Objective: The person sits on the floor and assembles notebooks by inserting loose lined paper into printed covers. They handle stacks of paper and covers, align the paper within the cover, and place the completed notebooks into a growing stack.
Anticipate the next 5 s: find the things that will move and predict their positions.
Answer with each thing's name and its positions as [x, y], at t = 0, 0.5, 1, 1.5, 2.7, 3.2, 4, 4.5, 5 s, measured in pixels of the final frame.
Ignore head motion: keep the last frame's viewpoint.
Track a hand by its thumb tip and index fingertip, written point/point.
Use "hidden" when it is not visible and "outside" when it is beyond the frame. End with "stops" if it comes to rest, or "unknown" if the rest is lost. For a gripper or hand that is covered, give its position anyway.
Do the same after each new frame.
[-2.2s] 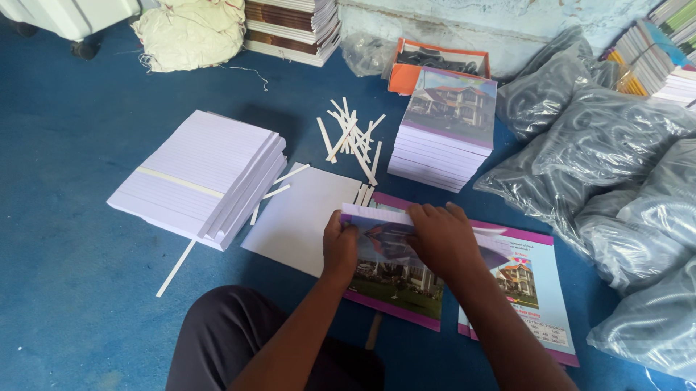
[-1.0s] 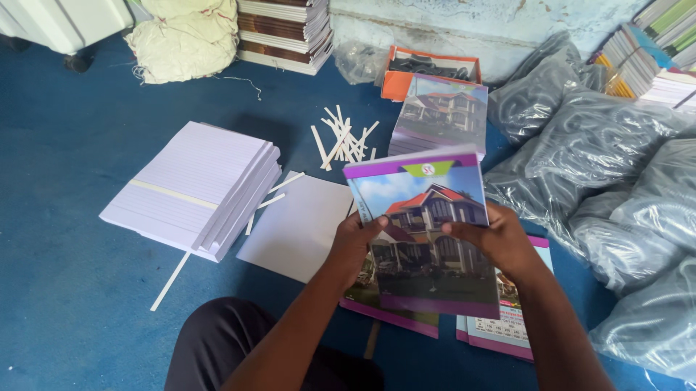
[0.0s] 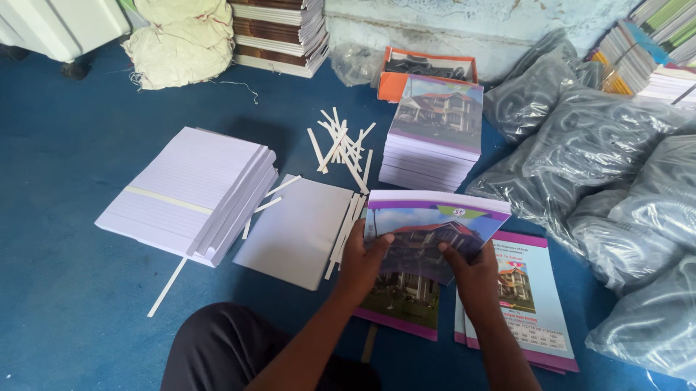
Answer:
notebook with house-picture cover: [430, 236] [429, 231] [425, 231] [422, 230] [422, 233] [422, 232] [424, 198] [435, 135] [440, 100]
left hand: [390, 235]/[384, 224] [385, 233]/[381, 219] [382, 229]/[378, 213] [374, 241]/[367, 224] [371, 247]/[359, 240] [372, 248]/[360, 238] [378, 200]/[365, 202] [394, 127]/[387, 131] [402, 91]/[397, 96]
right hand: [444, 247]/[461, 234] [445, 245]/[455, 235] [440, 244]/[451, 233] [458, 248]/[455, 235] [456, 267]/[452, 254] [456, 266]/[455, 255] [475, 227]/[468, 222] [491, 157]/[484, 161] [487, 110]/[482, 116]

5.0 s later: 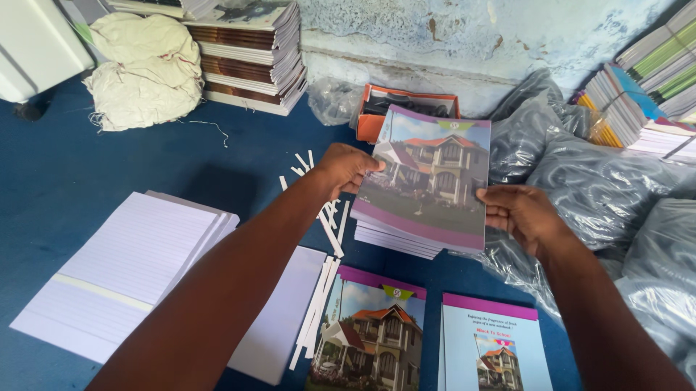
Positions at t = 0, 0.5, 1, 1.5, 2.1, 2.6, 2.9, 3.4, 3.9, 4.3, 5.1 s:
left hand: [384, 167]/[378, 167] [385, 156]/[381, 157] [385, 158]/[381, 159] [385, 160]/[380, 162] [386, 162]/[380, 164] [385, 164]/[380, 163] [385, 164]/[379, 163] [385, 164]/[378, 162] [386, 164]/[374, 164] [386, 166]/[371, 161] [380, 144]/[371, 160]
right hand: [483, 193]/[477, 196] [471, 180]/[465, 184] [463, 182]/[460, 188] [463, 182]/[461, 189] [463, 182]/[461, 188] [464, 182]/[462, 189] [463, 182]/[462, 189] [462, 183]/[462, 188] [462, 186]/[464, 191] [462, 185]/[465, 191] [467, 175]/[467, 195]

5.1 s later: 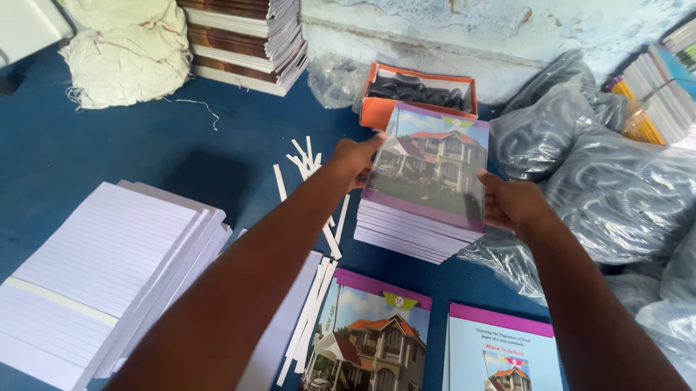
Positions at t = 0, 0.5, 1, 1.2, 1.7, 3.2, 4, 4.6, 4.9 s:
white paper strip: [62, 301] [62, 301] [62, 301] [62, 301] [62, 301] [62, 301] [72, 299] [194, 333] [264, 344]
left hand: [383, 136]/[372, 153] [348, 177]/[346, 187] [331, 293]/[329, 278] [336, 348]/[332, 324] outside/[327, 388] [176, 362]/[160, 328] [99, 355]/[101, 344] [178, 384]/[193, 361] outside
right hand: [482, 176]/[481, 198] [503, 218]/[498, 231] [497, 322]/[486, 324] [464, 364]/[453, 362] outside outside stops

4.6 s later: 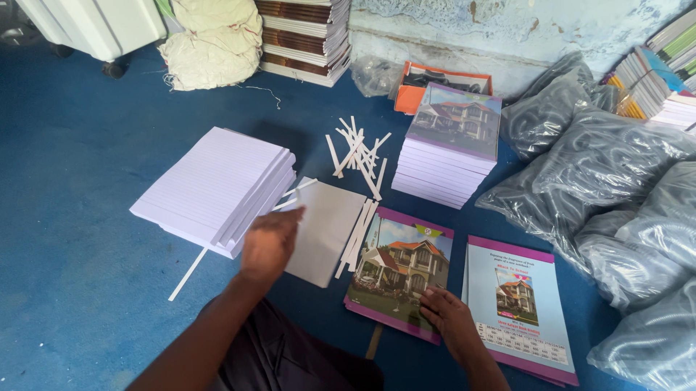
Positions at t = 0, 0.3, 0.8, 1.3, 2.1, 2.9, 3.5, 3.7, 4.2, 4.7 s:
white paper strip: [298, 202] [342, 215] [350, 242] [354, 238] hidden hidden hidden hidden hidden hidden
left hand: [296, 220]/[304, 209] [327, 255]/[340, 243] [335, 283]/[346, 277] [325, 284]/[339, 270] [231, 243]/[234, 243] [199, 247]/[202, 246] [174, 221]/[180, 231] [169, 213]/[181, 224] [181, 204]/[189, 208] [188, 207]/[189, 214]

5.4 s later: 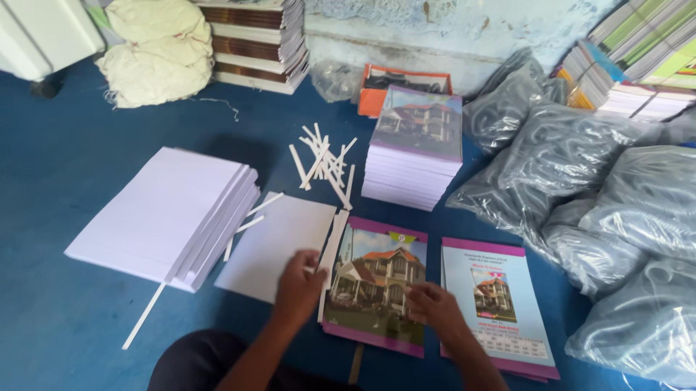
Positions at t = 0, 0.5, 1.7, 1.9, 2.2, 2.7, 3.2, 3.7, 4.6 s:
left hand: [325, 269]/[317, 254] [357, 292]/[358, 275] [351, 287]/[352, 275] stops
right hand: [410, 290]/[410, 291] [435, 184]/[442, 170] [423, 145]/[426, 142] [421, 150]/[425, 144] [417, 159]/[420, 148] [417, 159]/[420, 147] [417, 159]/[421, 148] [416, 158]/[420, 144] [410, 203]/[417, 183]

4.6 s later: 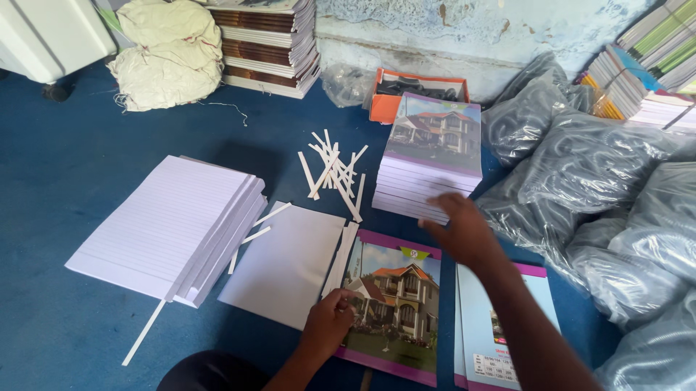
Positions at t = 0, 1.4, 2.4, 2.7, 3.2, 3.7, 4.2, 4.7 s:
sheaf of lined paper: [159, 224] [159, 224] [155, 212] [156, 215] [151, 220] [183, 215] [321, 243] [376, 307]
left hand: [353, 309]/[353, 297] [140, 300]/[150, 304] [119, 246]/[129, 252] [125, 251]/[129, 255] [128, 251]/[124, 255] [151, 253]/[142, 238] [267, 258]/[268, 236] [326, 280]/[348, 253]
right hand: [422, 225]/[430, 203] [391, 316]/[394, 304] [392, 313]/[393, 301] [393, 312]/[393, 302] [393, 313]/[394, 303] [395, 309]/[396, 300] [443, 281]/[438, 272] [419, 276]/[427, 252]

